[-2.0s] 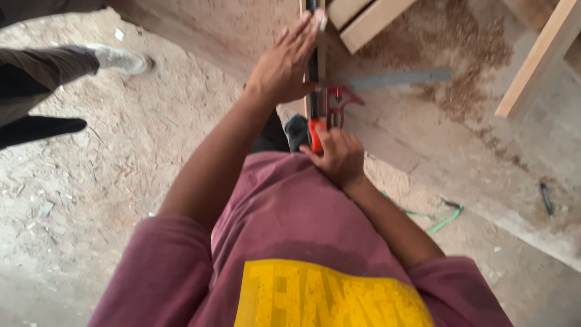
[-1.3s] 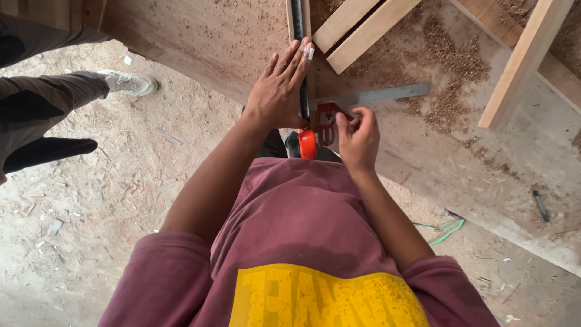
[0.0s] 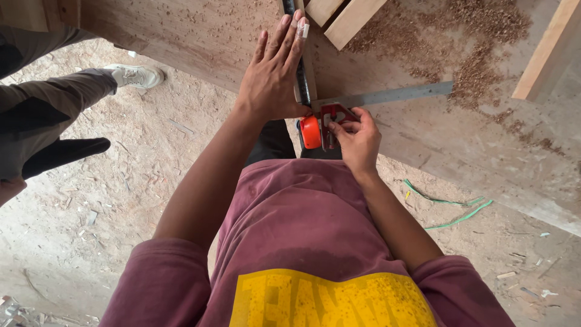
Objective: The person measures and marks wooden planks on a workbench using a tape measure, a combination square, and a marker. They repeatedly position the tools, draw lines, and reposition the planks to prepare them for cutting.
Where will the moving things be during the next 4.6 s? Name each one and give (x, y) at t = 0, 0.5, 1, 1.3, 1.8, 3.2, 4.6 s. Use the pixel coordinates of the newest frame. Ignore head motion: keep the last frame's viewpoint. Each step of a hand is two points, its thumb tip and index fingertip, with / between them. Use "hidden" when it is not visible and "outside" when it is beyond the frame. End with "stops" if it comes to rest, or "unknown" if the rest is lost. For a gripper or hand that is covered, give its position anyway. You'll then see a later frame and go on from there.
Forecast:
red combination square: (363, 104) (361, 105) (363, 107) (365, 107) (373, 103) (428, 113) (428, 113)
long wooden plank: (299, 23) (298, 27) (298, 22) (301, 22) (304, 14) (291, 9) (306, 39)
right hand: (331, 122)/(351, 108) (330, 121)/(350, 110) (332, 125)/(352, 115) (334, 124)/(352, 115) (339, 121)/(359, 111) outside (322, 100)/(326, 104)

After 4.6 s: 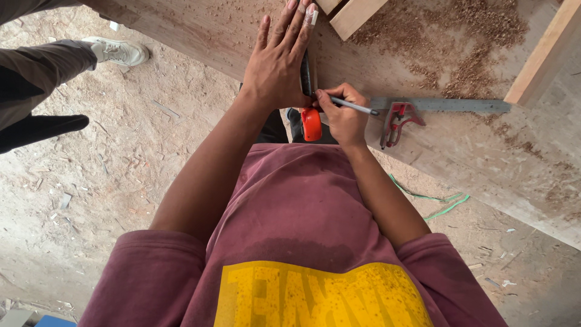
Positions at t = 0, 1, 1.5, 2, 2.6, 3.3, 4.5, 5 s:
orange tape measure: (311, 124) (311, 125) (311, 123) (311, 124) (332, 113) (396, 135) (433, 137) (504, 145)
grey marker with black cap: (350, 105) (352, 105) (350, 104) (352, 139) (340, 135) (397, 167) (429, 172) (498, 153)
long wooden plank: (307, 23) (298, 12) (303, 13) outside outside stops
left hand: (316, 101)/(307, 13) (316, 98)/(309, 8) (316, 98)/(309, 8) (316, 103)/(310, 6) (306, 22)/outside (375, 102)/(360, 56) (279, 76)/(270, 61) (293, 56)/(247, 30)
right hand: (318, 89)/(321, 94) (320, 90)/(325, 97) (320, 90)/(323, 96) (326, 109)/(331, 102) (324, 114)/(339, 106) (381, 127)/(401, 130) (423, 124)/(438, 124) (497, 128)/(510, 135)

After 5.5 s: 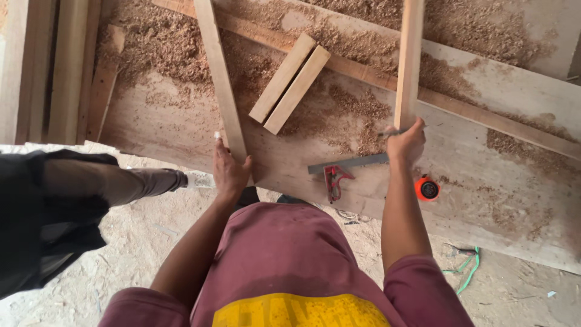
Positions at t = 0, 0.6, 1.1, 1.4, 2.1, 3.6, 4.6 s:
orange tape measure: (428, 189) (428, 189) (428, 189) (428, 189) (407, 171) (299, 189) (306, 177)
grey marker with black cap: (392, 133) (303, 186) (293, 153) (286, 144) stops
long wooden plank: (216, 64) (198, 76) stops
medium-length wooden plank: (410, 50) (273, 88) (260, 110) (266, 108) (272, 108) (268, 102) (266, 124)
left hand: (251, 158)/(219, 140) (304, 145)/(288, 131) (277, 135)/(280, 140) (286, 154)/(275, 145) (296, 150)/(277, 132) (279, 136)/(274, 126) (268, 141)/(286, 153)
right hand: (389, 120)/(415, 115) (300, 174)/(299, 163) (313, 150)/(309, 126) (371, 149)/(393, 135) (389, 171)/(412, 160) (298, 168)/(289, 173) (304, 154)/(297, 162)

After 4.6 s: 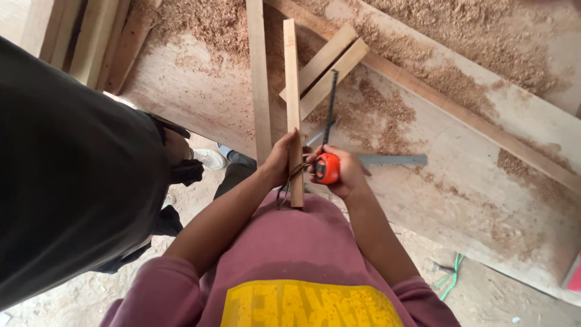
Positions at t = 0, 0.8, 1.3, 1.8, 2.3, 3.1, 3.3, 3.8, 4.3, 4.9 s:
orange tape measure: (327, 168) (314, 188) (332, 204) (325, 198) (311, 202) (313, 210) (317, 221) (338, 228) (345, 228) (336, 214)
medium-length wooden plank: (293, 111) (291, 110) (291, 110) (294, 104) (292, 100) (291, 98) (291, 59) (274, 60) (231, 54) (223, 68)
left hand: (293, 128)/(307, 143) (290, 67)/(294, 72) (283, 86)/(272, 97) (298, 138)/(303, 145) (288, 124)/(310, 141) (302, 137)/(300, 139) (303, 116)/(302, 119) (291, 99)/(295, 103) (269, 115)/(272, 108) (242, 109)/(263, 103)
right hand: (327, 146)/(319, 152) (313, 165)/(303, 174) (329, 176)/(321, 187) (322, 172)/(315, 178) (310, 177)/(303, 182) (311, 184)/(302, 192) (311, 190)/(303, 203) (323, 197)/(305, 181) (322, 192)/(309, 189) (310, 183)/(300, 182)

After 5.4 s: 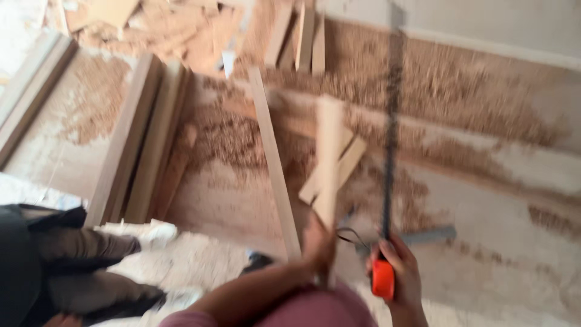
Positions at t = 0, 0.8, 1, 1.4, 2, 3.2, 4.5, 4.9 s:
orange tape measure: (383, 279) (346, 314) (327, 305) (267, 270) (265, 274) (232, 318) (258, 296) (326, 242)
medium-length wooden plank: (328, 177) (402, 192) stops
short wooden block: (317, 177) (332, 159) (310, 146) (219, 155) (125, 118) (162, 156) (204, 171) (281, 188)
left hand: (336, 221)/(322, 215) (349, 176)/(330, 159) (336, 158)/(326, 155) (249, 160)/(251, 153) (187, 132)/(189, 122) (203, 164)/(206, 160) (217, 170)/(235, 166) (297, 182)/(299, 185)
right hand: (383, 244)/(377, 233) (358, 282)/(353, 272) (340, 281)/(336, 273) (275, 235)/(268, 233) (266, 249)/(260, 252) (231, 263)/(225, 261) (259, 254)/(255, 259) (339, 214)/(341, 223)

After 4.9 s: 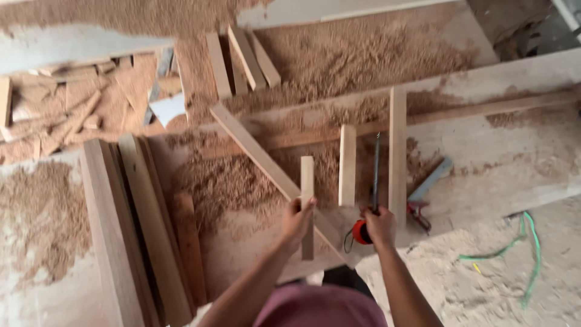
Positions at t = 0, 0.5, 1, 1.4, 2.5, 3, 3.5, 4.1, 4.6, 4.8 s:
orange tape measure: (362, 232) (356, 212) (422, 225) (474, 211) (386, 207) (368, 203) (346, 212) (351, 232) (315, 190) hidden
long wooden plank: (277, 174) (277, 174) (277, 174) (277, 174) (276, 191) (335, 158) (330, 151) (82, 175) (55, 235) (69, 223)
medium-length wooden plank: (398, 163) (398, 163) (398, 163) (398, 163) (388, 158) (350, 150) (343, 147) (99, 184) (83, 264) (51, 236)
short wooden block: (307, 206) (338, 177) (415, 174) (468, 167) (456, 166) stops
short wooden block: (348, 165) (348, 162) (424, 180) (492, 165) (477, 172) stops
left hand: (312, 193)/(310, 195) (345, 178)/(332, 176) (410, 181)/(387, 170) (456, 194)/(429, 171) (307, 229)/(290, 230) (347, 209)/(329, 197) (341, 222)/(308, 200) (135, 276)/(88, 258) (102, 293)/(64, 282) (118, 260)/(86, 251)
right hand: (361, 201)/(365, 208) (348, 189)/(341, 185) (407, 206)/(400, 199) (456, 189)/(449, 192) (370, 185)/(389, 173) (349, 182)/(340, 181) (323, 192)/(325, 198) (322, 213)/(322, 212) (278, 165)/(300, 152) (248, 98)/(280, 70)

